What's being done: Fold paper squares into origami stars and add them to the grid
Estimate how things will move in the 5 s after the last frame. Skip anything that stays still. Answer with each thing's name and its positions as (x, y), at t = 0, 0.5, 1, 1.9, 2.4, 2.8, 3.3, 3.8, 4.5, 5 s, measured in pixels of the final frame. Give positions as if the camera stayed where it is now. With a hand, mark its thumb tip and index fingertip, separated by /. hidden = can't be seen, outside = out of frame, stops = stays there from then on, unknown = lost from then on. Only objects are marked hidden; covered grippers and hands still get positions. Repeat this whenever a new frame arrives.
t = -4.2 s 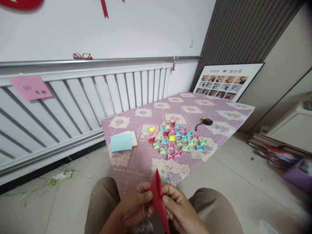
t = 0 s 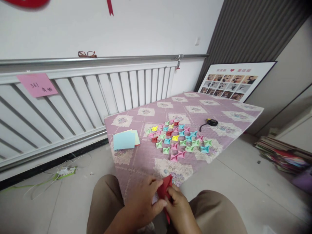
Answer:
red origami paper: (164, 190) (165, 194) (165, 196) (164, 196) (162, 198) (162, 196) (163, 196) (158, 184) (159, 186) (159, 188)
right hand: (165, 195)/(162, 199) (163, 197)/(158, 200) (164, 198)/(160, 206) (165, 202)/(154, 199) (164, 199)/(157, 203) (169, 203)/(160, 206) (167, 198)/(159, 200) (168, 191)/(160, 198) (164, 186)/(166, 197) (165, 182)/(168, 195)

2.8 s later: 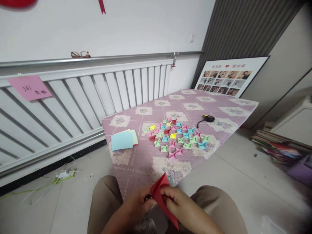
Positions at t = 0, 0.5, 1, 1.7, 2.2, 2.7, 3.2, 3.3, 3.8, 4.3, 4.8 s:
red origami paper: (160, 194) (161, 194) (156, 183) (157, 185) (157, 186) (158, 187) (159, 190) (160, 191) (163, 187) (158, 192) (157, 193)
left hand: (154, 202)/(161, 200) (158, 198)/(162, 198) (156, 192)/(158, 199) (157, 191)/(160, 196) (157, 192)/(161, 196) (158, 190)/(160, 197) (160, 193)/(162, 199) (160, 193)/(162, 200) (159, 197)/(157, 204) (152, 185)/(150, 190) (148, 182)/(147, 189)
right hand: (167, 201)/(159, 205) (165, 196)/(157, 198) (165, 189)/(158, 196) (162, 184)/(165, 194) (163, 180)/(166, 193) (162, 179)/(165, 191) (163, 176)/(165, 178) (163, 176)/(163, 179) (167, 174)/(168, 184) (162, 181)/(164, 190) (161, 180)/(163, 191)

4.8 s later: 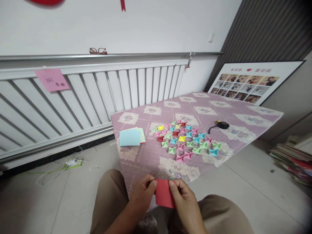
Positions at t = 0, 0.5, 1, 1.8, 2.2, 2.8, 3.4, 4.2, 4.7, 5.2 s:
red origami paper: (165, 193) (163, 193) (163, 188) (155, 181) (156, 181) (155, 179) (153, 177) (154, 180) stops
left hand: (156, 181)/(155, 188) (155, 182)/(154, 189) (155, 191)/(154, 194) (153, 199)/(156, 185) (153, 201)/(156, 187) (154, 208)/(156, 187) (154, 209)/(157, 188) (153, 215)/(156, 189) (153, 218)/(156, 190) (147, 221)/(157, 189)
right hand: (170, 181)/(171, 192) (169, 180)/(169, 191) (168, 178)/(169, 187) (155, 170)/(155, 175) (162, 169)/(160, 165) (160, 204)/(154, 188) (152, 196)/(149, 178) (158, 201)/(155, 181) (156, 178)/(158, 166) (157, 179)/(156, 170)

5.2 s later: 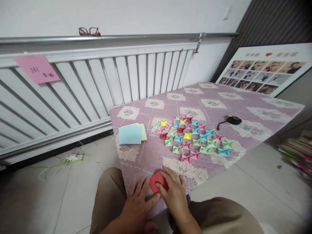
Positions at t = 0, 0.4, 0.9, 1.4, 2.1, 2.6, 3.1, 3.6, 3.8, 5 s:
left hand: (149, 229)/(160, 193) (156, 229)/(158, 193) (151, 181)/(152, 177) (151, 181)/(153, 183) (150, 182)/(152, 186) (150, 186)/(152, 188) (151, 187)/(152, 188) (151, 190)/(156, 186) (152, 191)/(156, 187) (142, 190)/(149, 182)
right hand: (160, 182)/(159, 172) (163, 184)/(161, 181) (163, 183)/(161, 181) (166, 185)/(163, 185) (165, 188)/(162, 189) (166, 190)/(161, 190) (165, 192)/(161, 190) (170, 197)/(163, 190) (171, 197)/(165, 189) (168, 206)/(164, 191)

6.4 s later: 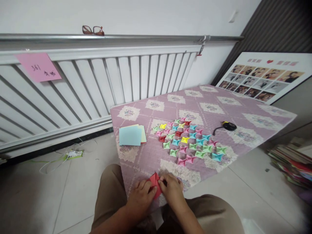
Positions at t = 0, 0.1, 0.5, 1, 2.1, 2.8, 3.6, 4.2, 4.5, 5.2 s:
left hand: (154, 197)/(156, 187) (154, 198)/(156, 188) (154, 198)/(156, 188) (148, 193)/(154, 185) (151, 196)/(157, 187) (152, 203)/(157, 193) (151, 206)/(155, 194) (151, 207)/(155, 196) (151, 206)/(155, 196) (148, 185)/(150, 179)
right hand: (162, 180)/(160, 182) (162, 180)/(161, 183) (162, 183)/(158, 176) (161, 185)/(161, 189) (163, 191)/(159, 188) (166, 195)/(159, 189) (154, 205)/(152, 192) (161, 199)/(159, 190) (162, 188)/(161, 184) (162, 188)/(162, 182)

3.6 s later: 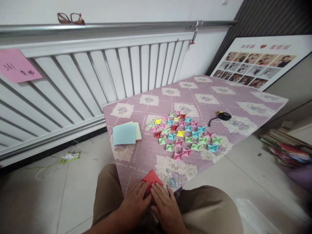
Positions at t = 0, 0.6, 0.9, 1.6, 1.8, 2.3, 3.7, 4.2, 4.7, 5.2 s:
left hand: (149, 203)/(153, 191) (149, 204)/(153, 193) (149, 204)/(153, 193) (145, 183)/(147, 177) (147, 183)/(147, 176) (147, 183)/(146, 180) (149, 184)/(148, 184) (144, 182)/(145, 185) (146, 179)/(144, 182) (147, 178)/(144, 181)
right hand: (152, 202)/(149, 189) (159, 196)/(156, 186) (159, 184)/(159, 180) (159, 184)/(160, 178) (160, 184)/(160, 179) (159, 184)/(159, 181) (157, 184)/(155, 184) (159, 184)/(159, 185) (161, 181)/(161, 185) (160, 179)/(162, 184)

